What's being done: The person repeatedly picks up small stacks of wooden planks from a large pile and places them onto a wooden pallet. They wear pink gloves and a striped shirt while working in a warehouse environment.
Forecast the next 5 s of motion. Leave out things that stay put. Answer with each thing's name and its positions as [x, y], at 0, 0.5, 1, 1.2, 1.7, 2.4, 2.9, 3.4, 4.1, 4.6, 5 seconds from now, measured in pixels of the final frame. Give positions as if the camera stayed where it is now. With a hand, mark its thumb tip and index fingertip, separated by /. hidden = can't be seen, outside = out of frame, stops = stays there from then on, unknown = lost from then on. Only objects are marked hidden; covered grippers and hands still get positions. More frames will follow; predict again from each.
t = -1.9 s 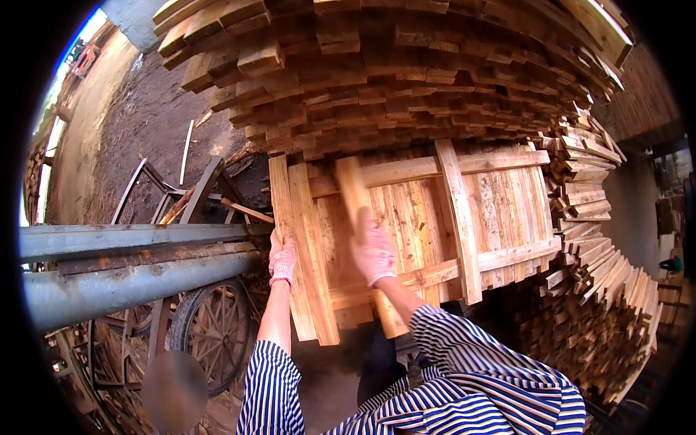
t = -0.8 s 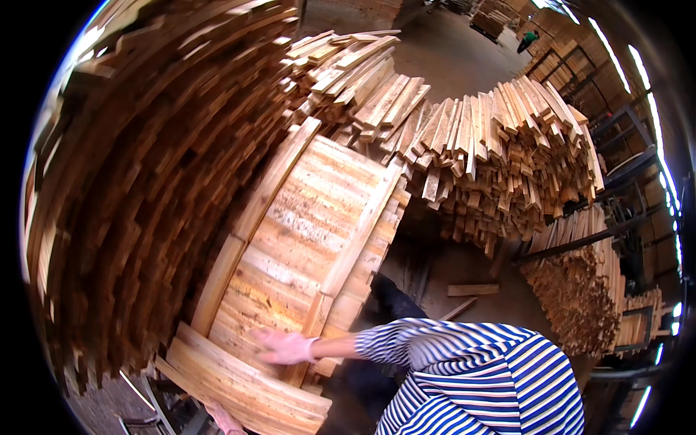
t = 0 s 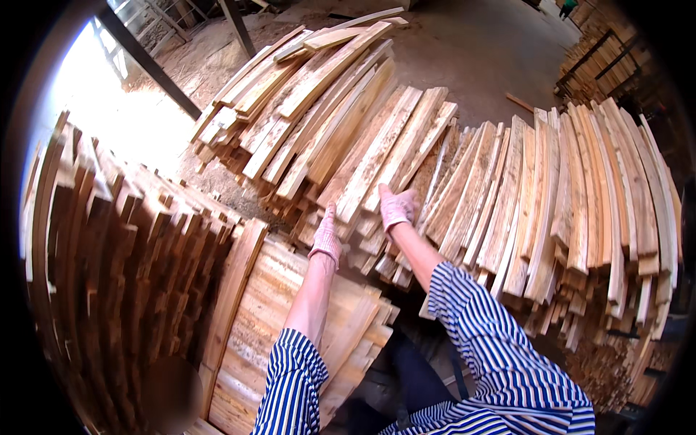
bundle of wooden planks: [391, 154] [445, 154] [419, 282] [333, 345] outside [243, 409] [240, 413] [223, 434] [228, 430] [238, 434] [231, 430]
left hand: [335, 202]/[335, 219] [430, 217]/[432, 226] [402, 357]/[369, 326] [349, 416]/[310, 378] [248, 431]/[210, 400] [243, 391]/[247, 374] [231, 401]/[231, 397] outside outside outside outside
right hand: [384, 185]/[419, 194] [444, 187]/[437, 194] [411, 271]/[395, 269] [358, 336]/[356, 311] [251, 400]/[230, 362] [271, 365]/[265, 334] [270, 368]/[241, 350] outside/[212, 424] [225, 431]/[217, 417] [232, 424]/[227, 406] [274, 353]/[251, 337]

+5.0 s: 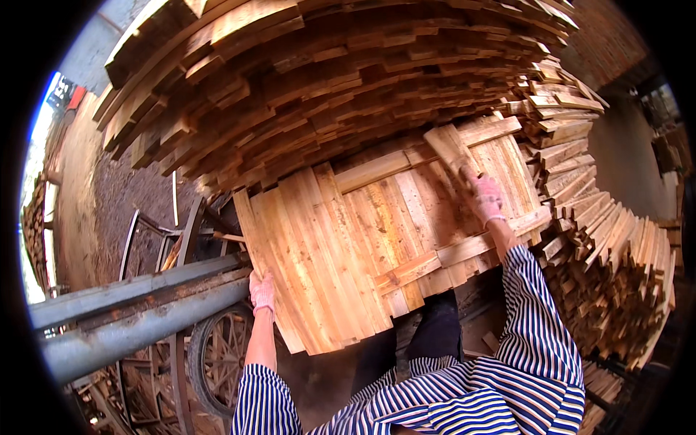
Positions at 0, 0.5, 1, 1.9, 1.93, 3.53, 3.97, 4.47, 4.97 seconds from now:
bundle of wooden planks: hidden hidden hidden hidden hidden [557, 198] [569, 113] [497, 116] [435, 223]
left hand: [268, 270]/[262, 268] [264, 278]/[259, 276] [260, 275]/[254, 271] [468, 191]/[459, 173] [485, 189]/[479, 171] [569, 215]/[549, 197] [598, 160]/[575, 116] [523, 157]/[508, 136] [402, 240]/[403, 234]
right hand: [468, 193]/[464, 168] [358, 224]/[358, 194] [377, 231]/[387, 199] [540, 229]/[538, 235] [542, 227]/[536, 234] [575, 201]/[557, 197] [569, 174]/[565, 142] [528, 175]/[512, 151] [461, 204]/[474, 176]

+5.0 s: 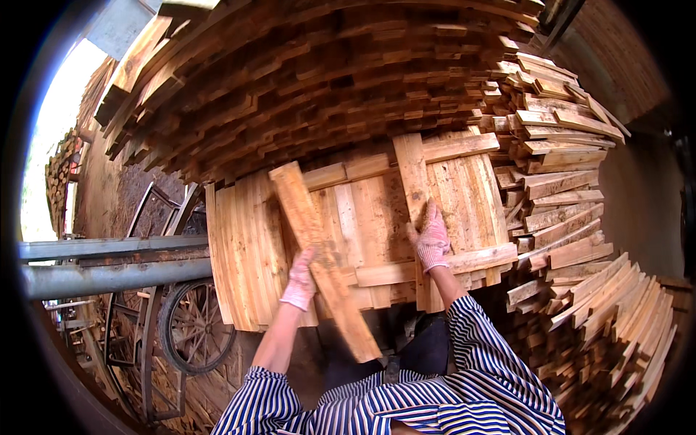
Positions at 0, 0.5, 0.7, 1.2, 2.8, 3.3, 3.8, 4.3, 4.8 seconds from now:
bundle of wooden planks: [375, 239] [292, 245] [272, 246] [301, 241] [320, 240] [326, 249] stops
small stack of wooden planks: hidden hidden hidden hidden hidden [652, 361] [651, 369] [636, 324] [426, 270]
left hand: [312, 246]/[323, 241] [252, 243]/[266, 241] [251, 241]/[267, 239] [271, 228]/[287, 237] [314, 259]/[297, 215] [339, 233]/[318, 197] [567, 289]/[561, 271] [627, 261]/[621, 281] [404, 229]/[417, 231]
right hand: [409, 227]/[433, 200] [316, 243]/[320, 215] [285, 246]/[291, 220] [315, 242]/[333, 219] [315, 236]/[336, 210] [506, 343]/[530, 345] [638, 359]/[644, 361] [608, 381]/[613, 349] [423, 286]/[438, 248]

